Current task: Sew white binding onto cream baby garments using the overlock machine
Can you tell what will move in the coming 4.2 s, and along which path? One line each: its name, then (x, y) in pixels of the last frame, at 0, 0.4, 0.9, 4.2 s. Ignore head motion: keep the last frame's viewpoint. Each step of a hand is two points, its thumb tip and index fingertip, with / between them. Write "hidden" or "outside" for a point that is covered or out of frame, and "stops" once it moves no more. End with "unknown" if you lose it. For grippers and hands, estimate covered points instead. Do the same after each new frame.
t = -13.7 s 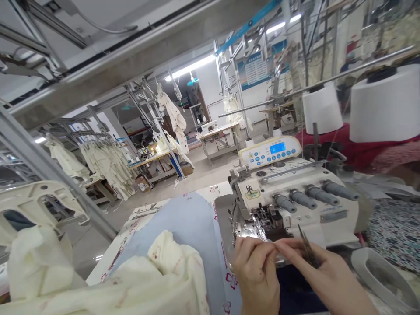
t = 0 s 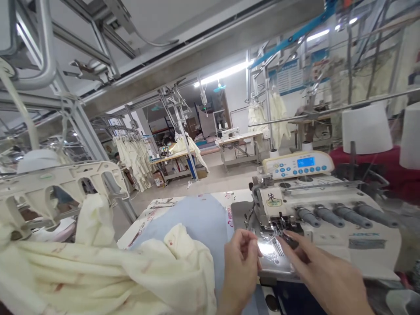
cream printed baby garment: (138, 278) (138, 278) (138, 278) (128, 281)
left hand: (257, 238)/(259, 243) (253, 245)/(262, 255) (235, 256)/(241, 262) outside/(210, 300)

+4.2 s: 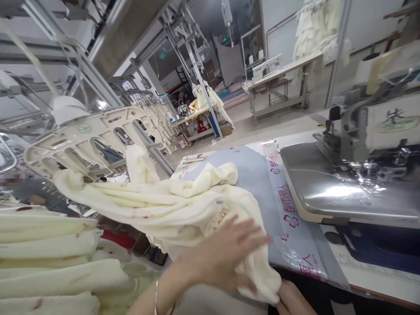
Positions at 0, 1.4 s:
cream printed baby garment: (187, 214) (208, 201)
left hand: (256, 276)/(270, 233) (332, 279)/(307, 252)
right hand: (269, 281)/(266, 293) (370, 252)/(353, 248)

